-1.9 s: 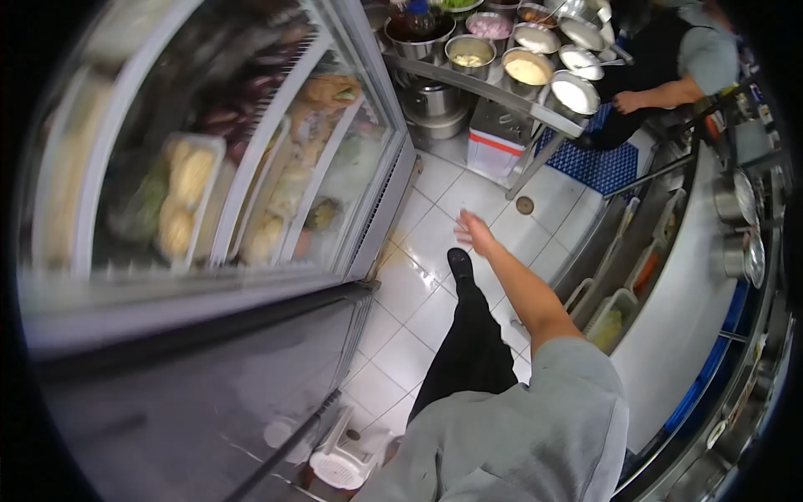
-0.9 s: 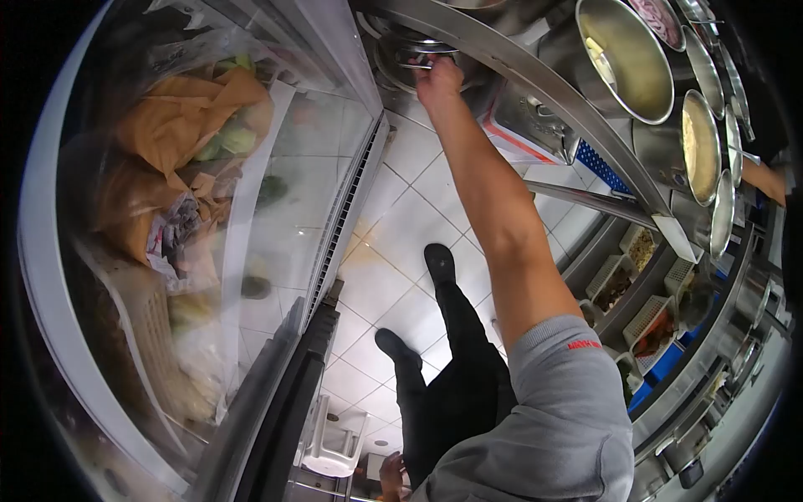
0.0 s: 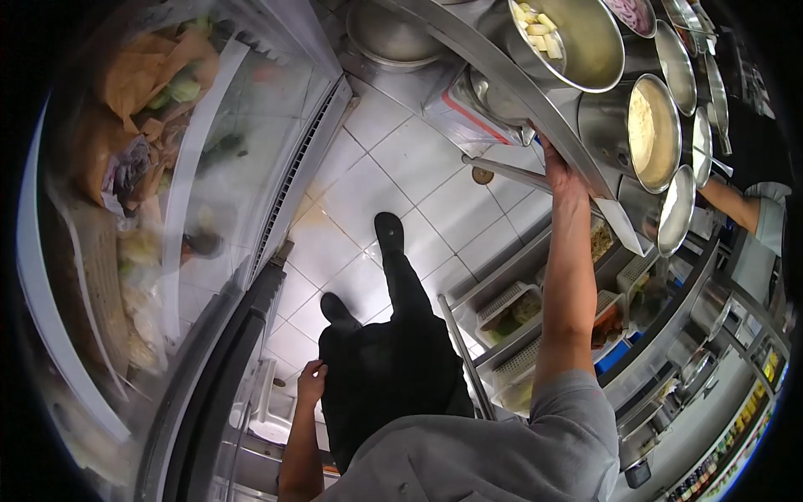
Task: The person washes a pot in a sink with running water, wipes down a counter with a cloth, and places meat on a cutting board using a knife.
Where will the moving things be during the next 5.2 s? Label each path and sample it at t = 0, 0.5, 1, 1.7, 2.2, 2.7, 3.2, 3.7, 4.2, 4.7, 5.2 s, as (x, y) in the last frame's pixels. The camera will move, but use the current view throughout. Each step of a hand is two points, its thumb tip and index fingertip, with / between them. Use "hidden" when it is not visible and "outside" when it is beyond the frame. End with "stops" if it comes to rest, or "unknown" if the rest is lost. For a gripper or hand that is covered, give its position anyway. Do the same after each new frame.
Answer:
large aluminum stockpot: (397, 61) (397, 61) (390, 53) (394, 91) (399, 130) (423, 227) (443, 329) (418, 414) (387, 497) outside outside
round aluminum pot lid: (393, 31) (393, 31) (397, 28) (403, 60) (405, 104) (357, 193) (379, 272) (478, 444) (544, 448) (553, 445) (549, 451)
left hand: (325, 366)/(319, 360) (362, 325)/(335, 311) (343, 302)/(317, 292) (355, 314)/(331, 300) (369, 124)/(344, 123) (328, 203)/(315, 189) (323, 290)/(310, 268) (423, 466)/(434, 446) (533, 460)/(548, 450) (532, 463)/(530, 442) (482, 485)/(480, 471)
right hand: (582, 130)/(572, 119) (487, 150)/(465, 147) (385, 42)/(370, 53) (428, 96)/(420, 109) (420, 146)/(408, 155) (452, 242)/(447, 243) (469, 372)/(466, 377) (421, 443)/(419, 448) outside outside outside

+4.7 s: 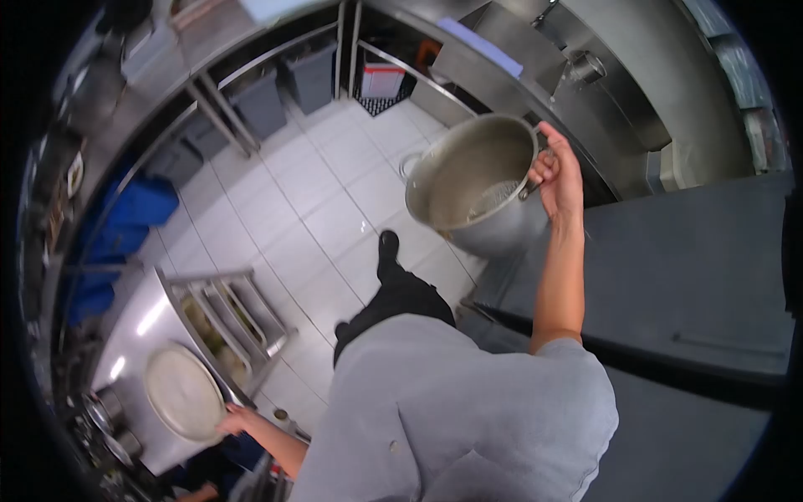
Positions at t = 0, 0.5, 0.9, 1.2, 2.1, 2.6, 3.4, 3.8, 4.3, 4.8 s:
large aluminum stockpot: (474, 183) (492, 75) (470, 29) outside (530, 38) (505, 61) (536, 38) (508, 59) (512, 64) (514, 62)
pale blue scouring sponge: hidden hidden hidden hidden (594, 61) (594, 61) (594, 61) (595, 54) (475, 69) (488, 58)
left hand: (212, 418)/(221, 414) (216, 283)/(224, 279) (397, 70)/(403, 82) outside (499, 14)/(498, 16) (481, 35)/(475, 36) (543, 26)/(539, 30) (496, 36)/(493, 31) (492, 39)/(489, 38) (491, 40)/(489, 39)
right hand: (552, 141)/(541, 128) (563, 72)/(551, 69) outside outside (564, 56)/(561, 56) (540, 32)/(550, 34) (592, 73)/(588, 66) (594, 59)/(598, 53) (483, 63)/(482, 69) (492, 58)/(490, 61)

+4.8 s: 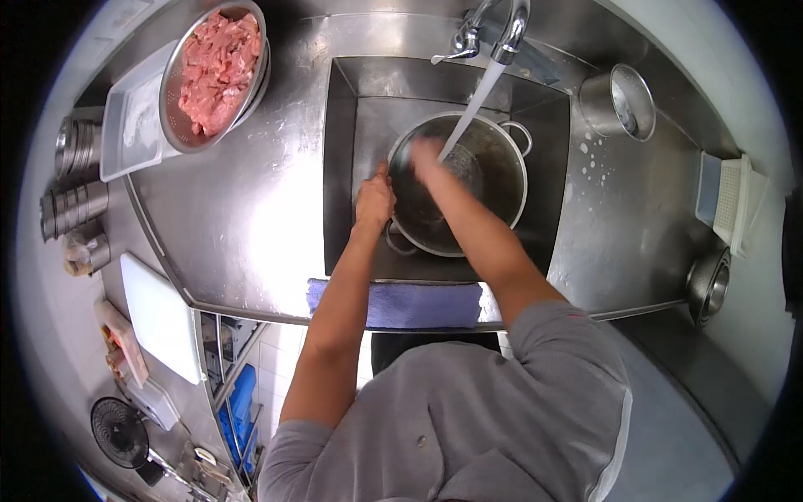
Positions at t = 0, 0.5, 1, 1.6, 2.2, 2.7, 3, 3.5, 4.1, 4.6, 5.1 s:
large aluminum stockpot: (457, 183) (460, 169) (451, 163) (445, 160) (443, 153) (447, 155) (451, 158) (448, 158) (448, 165) (454, 164) (453, 161)
pale blue scouring sponge: (408, 152) (429, 125) (421, 117) (439, 109) (411, 131) (396, 137) (383, 143) (389, 132) (501, 146) (477, 140) (485, 155)
left hand: (390, 181)/(384, 164) (402, 192)/(390, 172) (399, 205)/(385, 192) (376, 174)/(367, 156) (389, 187)/(367, 159) (386, 181)/(361, 150) (395, 191)/(365, 164) (391, 187)/(367, 166) (384, 185)/(370, 148) (387, 178)/(378, 139) (405, 168)/(401, 144)
right hand: (414, 155)/(415, 157) (413, 144)/(416, 146) (414, 128)/(411, 123) (424, 116)/(442, 108) (413, 138)/(412, 128) (428, 183)/(431, 173) (392, 131)/(394, 112) (400, 139)/(400, 124) (489, 166)/(488, 158) (468, 161)/(466, 152) (472, 173)/(466, 167)

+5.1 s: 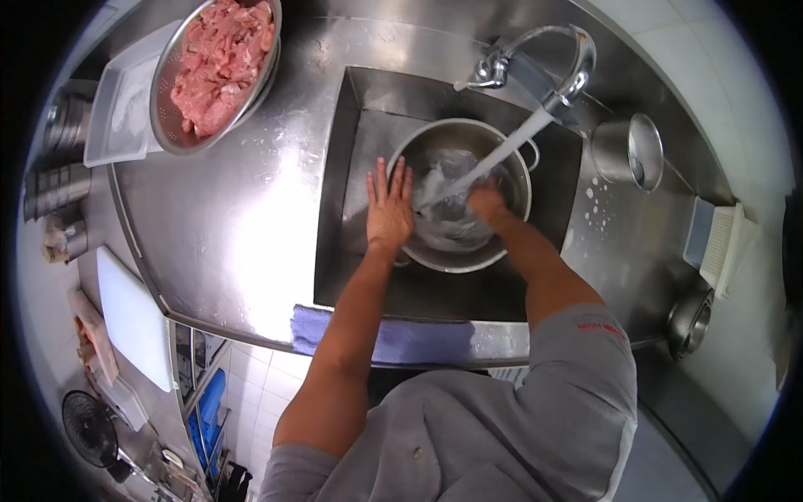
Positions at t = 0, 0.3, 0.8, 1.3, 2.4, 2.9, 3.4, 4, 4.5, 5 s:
large aluminum stockpot: (458, 195) (458, 190) (459, 195) (446, 196) (439, 206) (459, 229) (439, 219) (441, 231) (415, 231) (425, 230)
pale blue scouring sponge: (484, 186) hidden hidden hidden (567, 139) (636, 154) stops
left hand: (407, 197)/(406, 170) (426, 200)/(418, 171) (427, 192)/(408, 158) (446, 267)/(429, 255) (458, 281)/(440, 275) (447, 199)/(440, 214) (419, 193)/(441, 172) (466, 158)/(452, 140) (447, 273)/(449, 237) (472, 177)/(478, 178)
right hand: (471, 204)/(465, 197) (411, 194)/(411, 188) (404, 175)/(403, 176) (402, 214)/(399, 199) (598, 181)/(590, 153) (537, 183)/(537, 166) (427, 172)/(449, 167) (438, 243)/(440, 234) (446, 131)/(458, 125) (468, 232)/(469, 236)

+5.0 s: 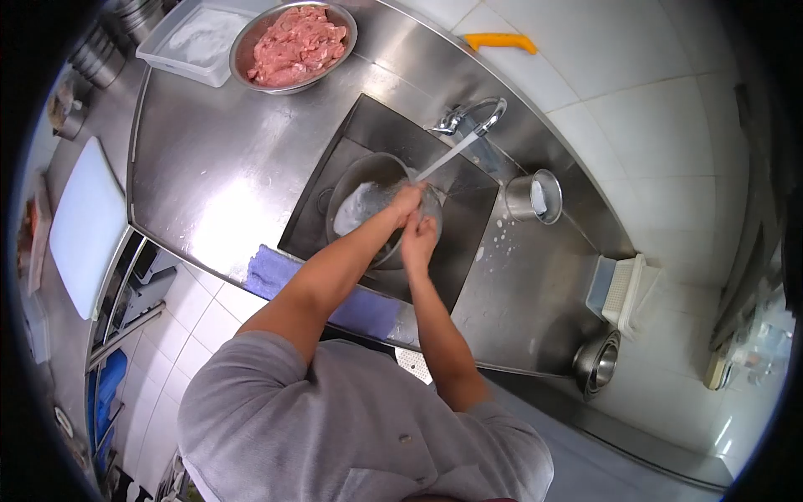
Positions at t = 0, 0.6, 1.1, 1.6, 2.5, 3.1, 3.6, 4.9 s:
large aluminum stockpot: (380, 211) (407, 207) (406, 214) (388, 207) (378, 195) (382, 196) (385, 202) (427, 219)
left hand: (421, 181)/(423, 188) (380, 186)/(377, 191) (389, 196)/(387, 198) (440, 163)/(433, 162) (397, 218)/(382, 220) (411, 190)/(410, 180) (405, 182)/(404, 181) (358, 216)/(347, 212)
right hand: (413, 211)/(411, 220) (346, 237)/(357, 235) (355, 242)/(365, 241) (432, 237)/(425, 240) (427, 166)/(424, 162) (404, 189)/(411, 184) (400, 208)/(409, 195) (496, 259)/(496, 262)

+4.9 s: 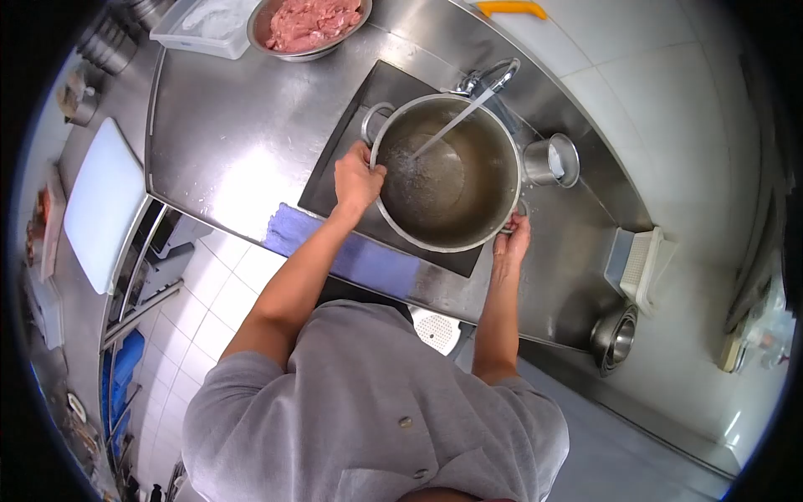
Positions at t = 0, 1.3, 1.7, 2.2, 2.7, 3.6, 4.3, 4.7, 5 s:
large aluminum stockpot: (447, 172) (509, 226) (532, 238) (572, 261) (582, 268) outside (207, 449) (173, 464) (162, 483)
left hand: (379, 168)/(368, 164) (451, 230)/(459, 213) (474, 218)/(479, 203) (445, 104)/(451, 106) (472, 135)/(461, 121) (325, 442)/(321, 441) (350, 456)/(358, 453) (250, 491)/(254, 485) outside/(189, 500)
right hand: (515, 215)/(516, 219) (463, 167)/(472, 187) (567, 200)/(560, 209) (652, 308)/(656, 292) (650, 296)/(635, 303) outside (177, 439)/(178, 438) (154, 456)/(153, 455) (146, 480)/(146, 478)

